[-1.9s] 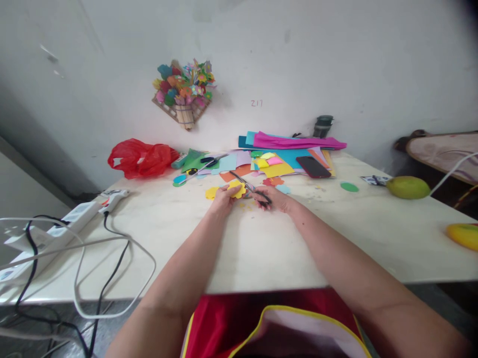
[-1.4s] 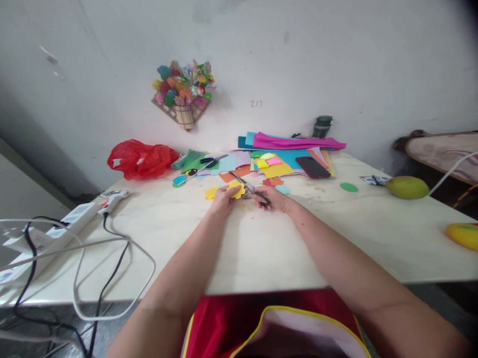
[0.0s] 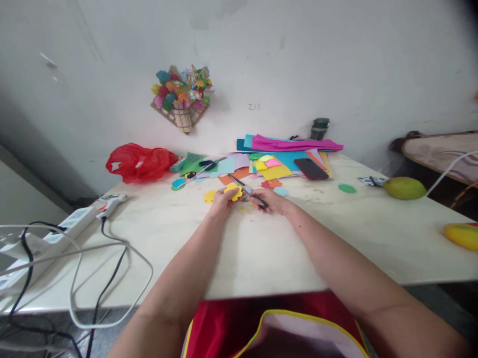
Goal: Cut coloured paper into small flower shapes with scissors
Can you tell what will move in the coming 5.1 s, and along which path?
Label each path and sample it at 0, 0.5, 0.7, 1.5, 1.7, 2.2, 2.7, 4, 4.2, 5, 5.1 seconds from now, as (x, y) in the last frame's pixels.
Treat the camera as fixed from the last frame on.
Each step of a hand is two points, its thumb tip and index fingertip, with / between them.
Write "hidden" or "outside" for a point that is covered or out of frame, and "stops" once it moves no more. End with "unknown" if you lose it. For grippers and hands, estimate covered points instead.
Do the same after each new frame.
yellow paper flower: (234, 192) (233, 191) (233, 192) (236, 191) (237, 191) (245, 200) (241, 195) (235, 191) stops
black-handled scissors: (252, 195) (251, 194) (251, 195) (254, 193) (254, 194) (259, 186) (257, 187) (250, 194) stops
left hand: (240, 189)/(239, 189) (239, 189)/(237, 188) (239, 189)/(237, 188) (243, 189)/(239, 190) (243, 189)/(241, 191) (251, 199)/(249, 200) (246, 193)/(244, 194) (239, 189)/(238, 188) stops
right hand: (247, 199)/(250, 203) (248, 201)/(250, 203) (248, 200)/(250, 203) (251, 199)/(253, 202) (251, 201)/(251, 201) (251, 195)/(253, 185) (248, 194)/(252, 185) (245, 198)/(250, 202) stops

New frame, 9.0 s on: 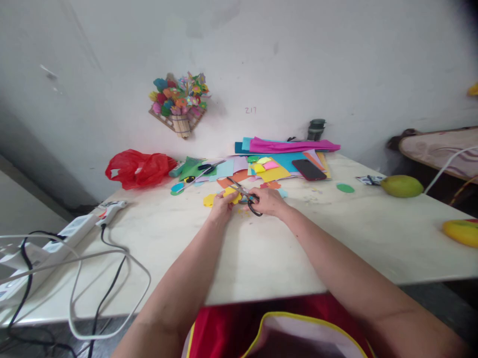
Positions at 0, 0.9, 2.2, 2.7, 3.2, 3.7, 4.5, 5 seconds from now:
black-handled scissors: (246, 194) (246, 195) (251, 195) (253, 195) (253, 197) (252, 196) (252, 196) (256, 193)

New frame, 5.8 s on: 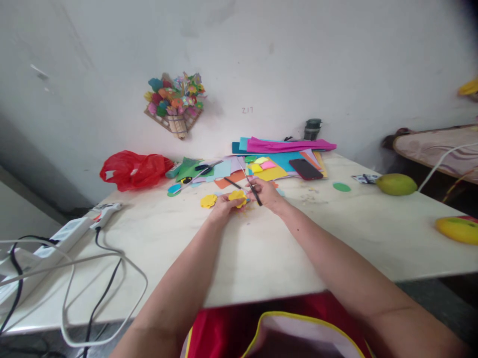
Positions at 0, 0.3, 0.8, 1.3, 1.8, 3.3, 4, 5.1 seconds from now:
left hand: (244, 200)/(243, 200) (241, 196)/(241, 196) (239, 194)/(238, 193) (238, 194)/(237, 193) stops
right hand: (247, 197)/(247, 187) (247, 199)/(249, 191) (246, 202)/(250, 201) (246, 205)/(249, 203) stops

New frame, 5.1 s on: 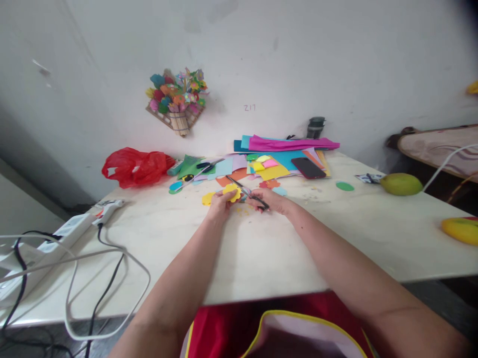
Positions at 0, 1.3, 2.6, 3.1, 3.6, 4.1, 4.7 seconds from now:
yellow paper flower: (232, 192) (231, 192) (242, 198) (239, 195) (235, 191) stops
black-handled scissors: (250, 195) (250, 195) (256, 185) (255, 186) (254, 193) stops
left hand: (237, 191)/(236, 190) (237, 190)/(235, 189) (246, 200)/(245, 200) (244, 195)/(243, 196) (240, 192)/(240, 191) stops
right hand: (245, 204)/(249, 203) (245, 206)/(248, 203) (249, 194)/(252, 184) (248, 195)/(251, 187) (248, 201)/(251, 200) (247, 205)/(251, 203) (247, 205)/(251, 203)

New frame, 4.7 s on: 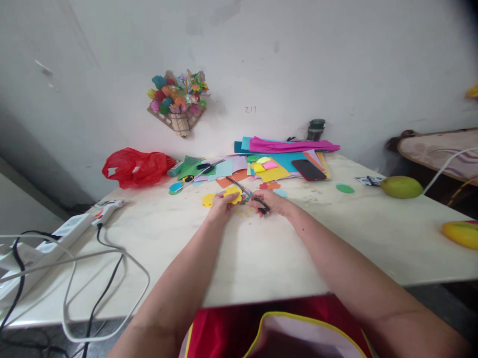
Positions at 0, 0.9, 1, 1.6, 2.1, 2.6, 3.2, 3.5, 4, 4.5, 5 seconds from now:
right hand: (247, 206)/(251, 205) (245, 204)/(248, 204) (245, 204)/(248, 205) (245, 206)/(248, 205) (244, 205)/(249, 204) (244, 205)/(249, 204) (244, 207)/(250, 205) (244, 207)/(250, 205) (245, 208)/(249, 206) (247, 207)/(252, 205) (250, 197)/(255, 199)

